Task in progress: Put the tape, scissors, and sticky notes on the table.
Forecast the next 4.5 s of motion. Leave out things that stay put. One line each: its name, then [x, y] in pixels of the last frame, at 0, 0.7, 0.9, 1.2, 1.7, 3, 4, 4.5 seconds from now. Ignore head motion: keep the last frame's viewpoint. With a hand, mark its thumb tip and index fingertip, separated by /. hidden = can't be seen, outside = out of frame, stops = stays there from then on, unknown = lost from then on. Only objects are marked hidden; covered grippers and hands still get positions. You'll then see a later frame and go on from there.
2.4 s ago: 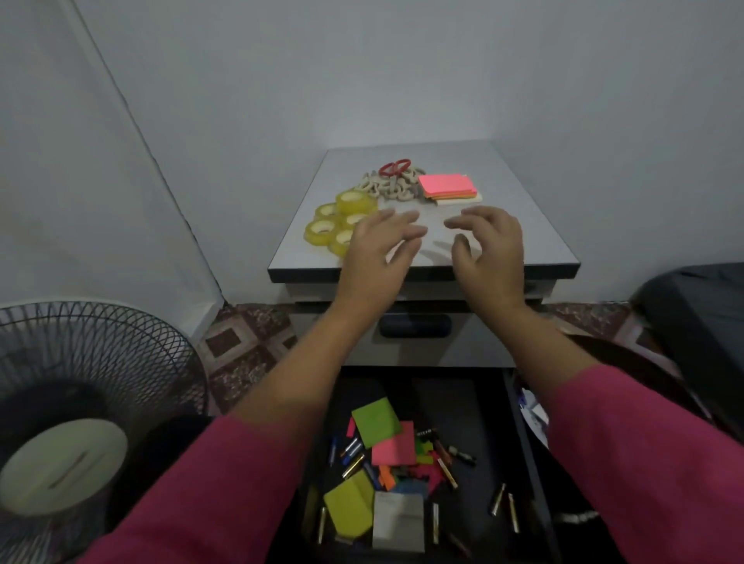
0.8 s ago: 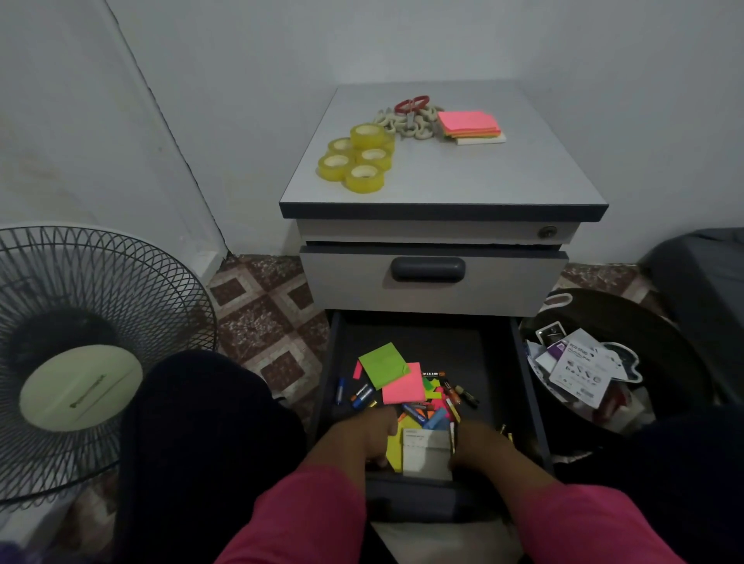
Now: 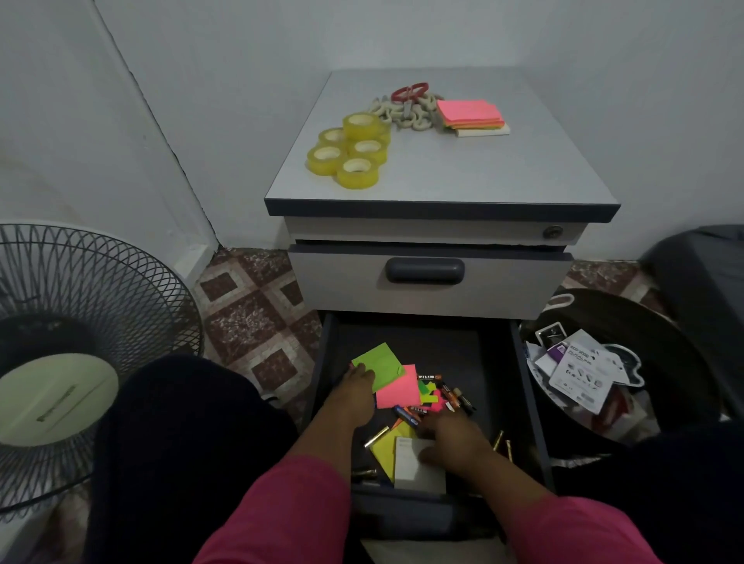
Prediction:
green sticky note pad: [379, 364] [400, 382] [403, 381] [399, 380] [399, 387] [447, 113] [456, 89] hidden
pink sticky note pad: [399, 390] [415, 395] [416, 396] [412, 394] [415, 388] [471, 159] [483, 114] [476, 116]
yellow sticky note pad: [387, 451] [387, 451] [387, 451] [387, 451] [390, 451] [463, 146] [462, 93] [450, 96]
white sticky note pad: [417, 465] [415, 469] [414, 467] [415, 469] [419, 463] [498, 130] [488, 90] [479, 92]
left hand: [364, 398]/[366, 366] [385, 383]/[382, 342] [392, 394]/[389, 348] [384, 391]/[383, 349] [382, 384]/[389, 378] [445, 150]/[453, 131] [448, 118]/[446, 116] [448, 122]/[449, 101]
right hand: [419, 446]/[414, 426] [406, 448]/[398, 409] [406, 450]/[400, 411] [407, 452]/[404, 412] [431, 450]/[415, 424] [530, 125]/[518, 140] [516, 101]/[511, 110] [504, 119]/[516, 91]

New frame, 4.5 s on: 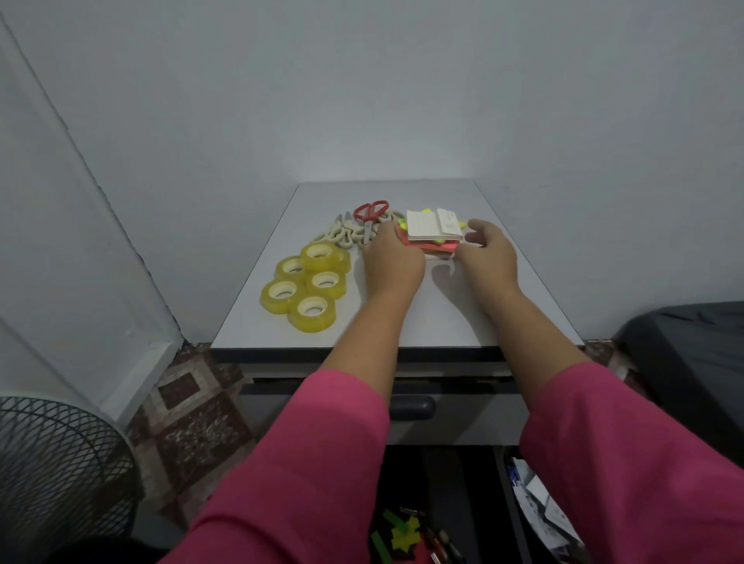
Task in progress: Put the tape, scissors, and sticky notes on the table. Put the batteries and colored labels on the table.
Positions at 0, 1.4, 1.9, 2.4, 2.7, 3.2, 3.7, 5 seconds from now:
right hand: [460, 248]/[469, 221] outside outside outside outside outside outside outside

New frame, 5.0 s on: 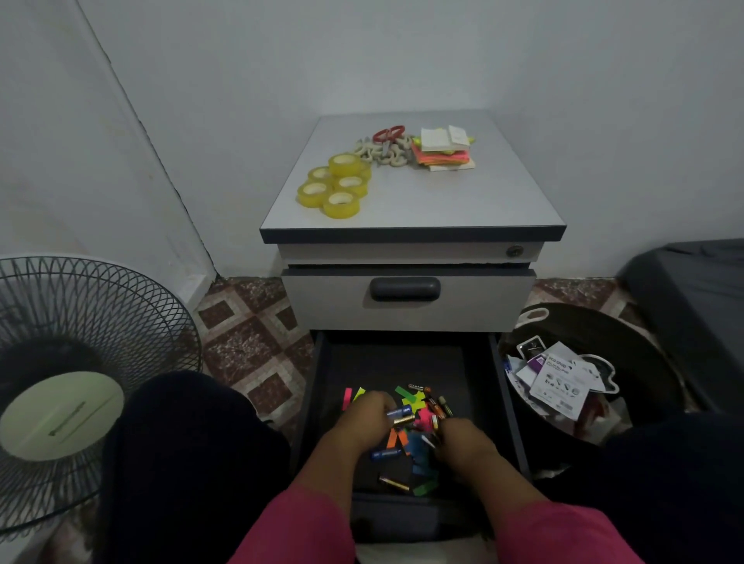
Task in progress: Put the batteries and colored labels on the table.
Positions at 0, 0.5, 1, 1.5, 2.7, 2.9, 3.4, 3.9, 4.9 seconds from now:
blue and gold batteries: [401, 415] [385, 219] [387, 208] [388, 198] [378, 172] stops
gold batteries: [432, 433] [444, 234] [418, 196] [407, 200] [395, 174] [394, 178] [394, 182] [390, 182] [393, 177]
left hand: [388, 419]/[396, 417] [368, 232]/[365, 207] [385, 208]/[393, 205] [364, 194]/[370, 178] [356, 179]/[365, 178] [356, 179]/[365, 177] [356, 178]/[364, 177] [355, 173]/[360, 174] [380, 187]/[372, 164]
right hand: [437, 442]/[438, 436] [443, 244]/[439, 252] [417, 199]/[432, 203] [410, 208]/[405, 176] [381, 175]/[381, 154] [402, 182]/[401, 156] [385, 184]/[375, 175] [383, 186]/[370, 174] [424, 214]/[411, 206]

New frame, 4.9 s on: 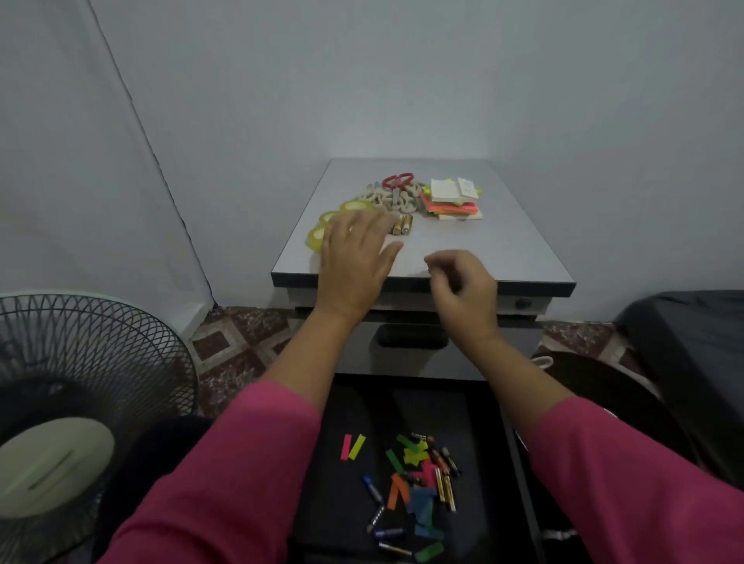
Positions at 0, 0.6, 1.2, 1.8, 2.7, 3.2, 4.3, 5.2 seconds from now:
blue batteries: [372, 488] [372, 488] hidden hidden hidden hidden [393, 310] [386, 250]
black and gold batteries: [446, 488] [446, 488] [443, 482] [449, 485] [456, 490] [456, 492] [430, 323] [410, 248]
left hand: [395, 238]/[387, 215] [360, 471]/[377, 439] [379, 477]/[375, 467] [392, 478]/[401, 466] [396, 525]/[394, 514] [396, 528]/[392, 515] [396, 316]/[397, 316] [364, 242]/[366, 221]
right hand: [438, 266]/[425, 258] [456, 469]/[464, 443] [445, 495]/[446, 456] [451, 498]/[456, 490] [468, 494]/[468, 487] [466, 490]/[462, 483] [434, 337]/[431, 317] [405, 261]/[415, 232]

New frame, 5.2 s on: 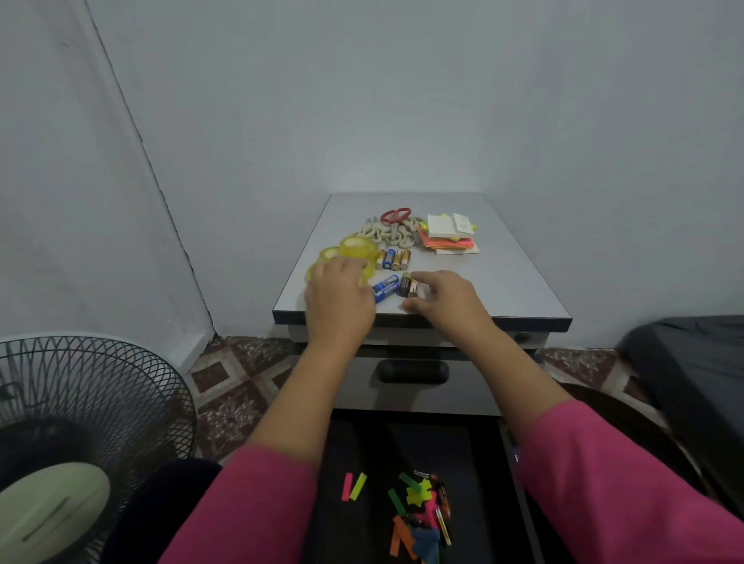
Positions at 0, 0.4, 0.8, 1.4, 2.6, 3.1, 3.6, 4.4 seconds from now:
blue batteries: [385, 288] [381, 287] [383, 276] [381, 274] [375, 272] stops
black and gold batteries: [408, 286] [400, 287] [397, 277] [394, 276] stops
small blue and gold batteries: outside outside outside outside outside outside outside [407, 535]
left hand: [363, 280]/[365, 260] [372, 290]/[381, 279] [377, 279]/[377, 277] [373, 280]/[370, 276] [386, 419]/[397, 410] outside outside/[407, 563] outside/[401, 544]
right hand: [404, 298]/[413, 269] [389, 288]/[392, 280] [395, 283]/[393, 266] [399, 280]/[395, 268] [445, 411]/[438, 405] outside/[451, 563] outside [450, 542]/[451, 540]

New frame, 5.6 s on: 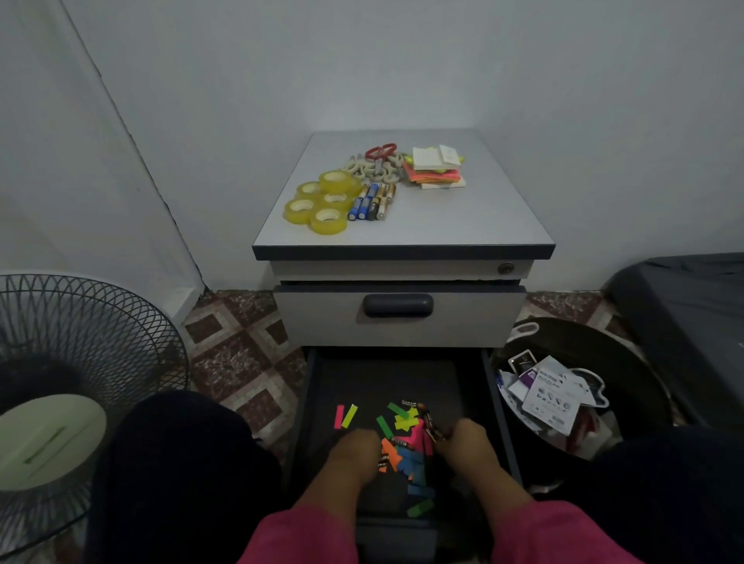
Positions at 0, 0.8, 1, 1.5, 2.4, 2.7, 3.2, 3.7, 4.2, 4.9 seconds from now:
small blue and gold batteries: [382, 462] [401, 446] [407, 480] [401, 419] [389, 284] [399, 222] [408, 218] [403, 216] [402, 208] [399, 201]
black and copper batteries: [434, 433] [436, 419] [435, 421] [437, 425] [420, 303] [428, 219] [426, 211] [397, 206] [399, 201] [402, 193]
left hand: [369, 462]/[372, 456] [378, 444]/[389, 437] [386, 490]/[384, 479] [401, 501]/[397, 491] [385, 293]/[392, 283] [391, 223]/[387, 211] [410, 214]/[401, 223] [409, 225]/[408, 222] [399, 223]/[401, 216] [396, 241]/[401, 230]
right hand: [436, 439]/[442, 450] [437, 426]/[442, 432] [436, 426]/[440, 427] [438, 430]/[442, 432] [421, 319]/[420, 304] [430, 224]/[424, 235] [422, 217]/[430, 210] [419, 219]/[395, 204] [418, 208]/[401, 207] [414, 196]/[411, 191]

